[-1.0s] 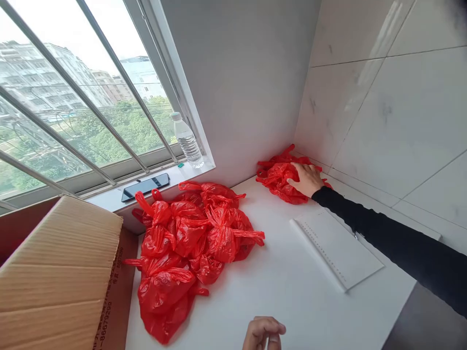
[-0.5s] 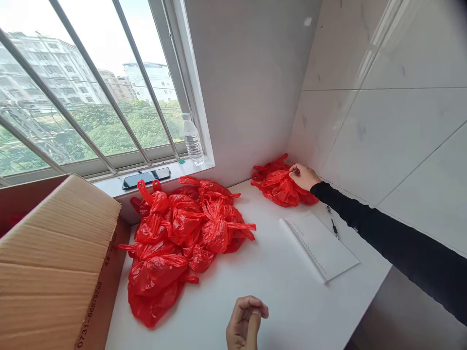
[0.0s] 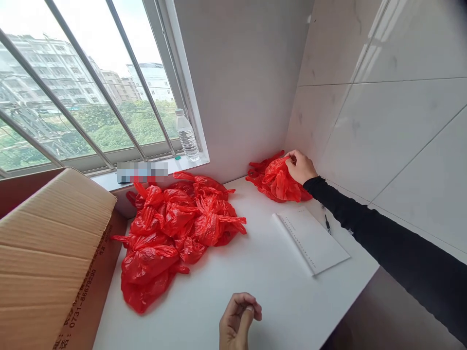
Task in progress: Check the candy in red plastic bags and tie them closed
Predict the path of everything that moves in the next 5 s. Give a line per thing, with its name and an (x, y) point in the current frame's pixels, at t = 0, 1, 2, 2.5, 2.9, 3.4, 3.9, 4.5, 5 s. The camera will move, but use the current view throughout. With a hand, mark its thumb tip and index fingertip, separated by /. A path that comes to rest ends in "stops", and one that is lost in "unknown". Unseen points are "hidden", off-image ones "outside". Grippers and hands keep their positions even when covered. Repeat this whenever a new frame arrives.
red plastic bag of candy: (278, 177) (292, 289) (274, 291) (277, 282) (266, 292) (271, 300) (259, 308) (261, 310) (264, 309)
left hand: (253, 299)/(256, 304) (276, 276)/(268, 274) (229, 296)/(215, 285) (217, 309)/(215, 298) (239, 301)/(231, 323) (242, 305)/(237, 334) (226, 304)/(234, 302) (220, 312)/(227, 300) (225, 305)/(228, 298)
right hand: (282, 158)/(284, 159) (303, 251)/(304, 256) (291, 262)/(284, 262) (302, 279)/(290, 264) (277, 293)/(266, 300) (270, 290)/(257, 280) (258, 297)/(248, 290) (261, 297)/(256, 291) (270, 291)/(262, 289)

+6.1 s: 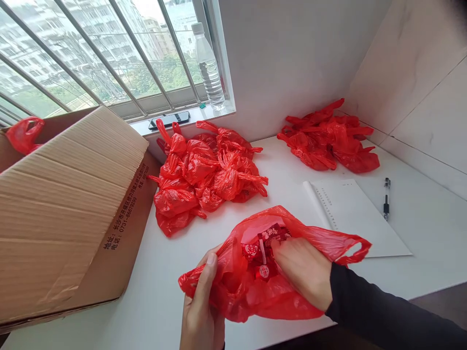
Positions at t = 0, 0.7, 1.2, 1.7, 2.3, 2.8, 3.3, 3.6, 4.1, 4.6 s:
red plastic bag of candy: (263, 266) (263, 268) (263, 271) (265, 272) (271, 271) (266, 270) (270, 272) stops
left hand: (216, 254)/(223, 244) (219, 255)/(226, 241) (218, 256)/(224, 243) (218, 259)/(223, 249) (226, 255)/(233, 245) (226, 256)/(232, 246) (223, 256)/(230, 245) (226, 257)/(231, 248) stops
right hand: (287, 256)/(281, 263) (269, 258)/(262, 251) (276, 263)/(267, 261) (280, 263)/(272, 269) (287, 256)/(270, 241) (276, 253)/(262, 244) (275, 271)/(274, 274) (270, 261)/(263, 249) (259, 249)/(271, 254) (282, 245)/(278, 239)

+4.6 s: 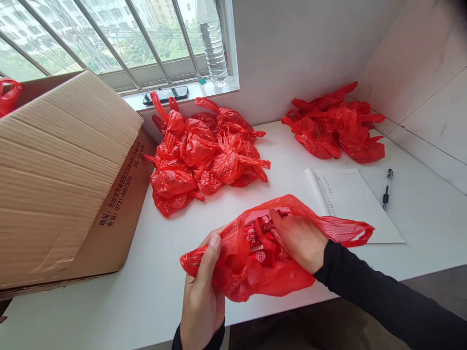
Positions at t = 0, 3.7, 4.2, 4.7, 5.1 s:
red plastic bag of candy: (267, 250) hidden (290, 275) (294, 289) (301, 289)

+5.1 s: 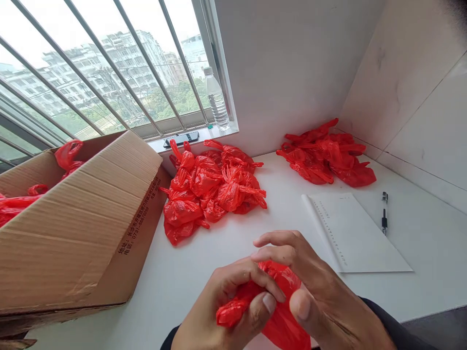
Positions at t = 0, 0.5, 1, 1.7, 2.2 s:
red plastic bag of candy: (277, 301) (269, 302) (265, 297) (265, 290) (263, 290)
left hand: (277, 300)/(279, 318) (245, 272)/(258, 262) (236, 272)/(238, 295) (222, 293)/(220, 322) (256, 292)/(249, 257)
right hand: (291, 310)/(255, 271) (263, 259)/(248, 249) (262, 273)/(258, 276) (297, 242)/(295, 246) (277, 286)/(275, 282)

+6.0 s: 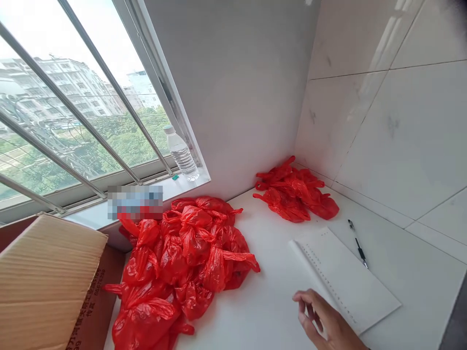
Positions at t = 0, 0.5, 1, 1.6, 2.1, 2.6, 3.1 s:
red plastic bag of candy: (286, 204) (282, 202) (286, 291) outside outside outside outside
right hand: (301, 294)/(292, 283) (285, 211)/(287, 205) (306, 315)/(301, 316) (302, 349)/(284, 338) outside/(307, 339) outside (340, 343)/(337, 341)

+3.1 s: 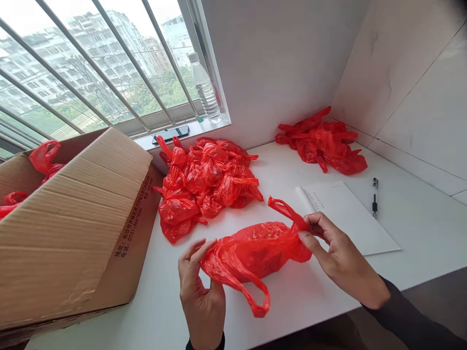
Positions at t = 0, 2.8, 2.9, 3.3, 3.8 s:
red plastic bag of candy: (254, 254) (269, 277) (270, 272) (271, 265) (265, 271)
right hand: (301, 230)/(301, 232) (274, 261)/(265, 262) (274, 248)/(265, 248) (275, 240)/(277, 250) (264, 257)/(261, 262)

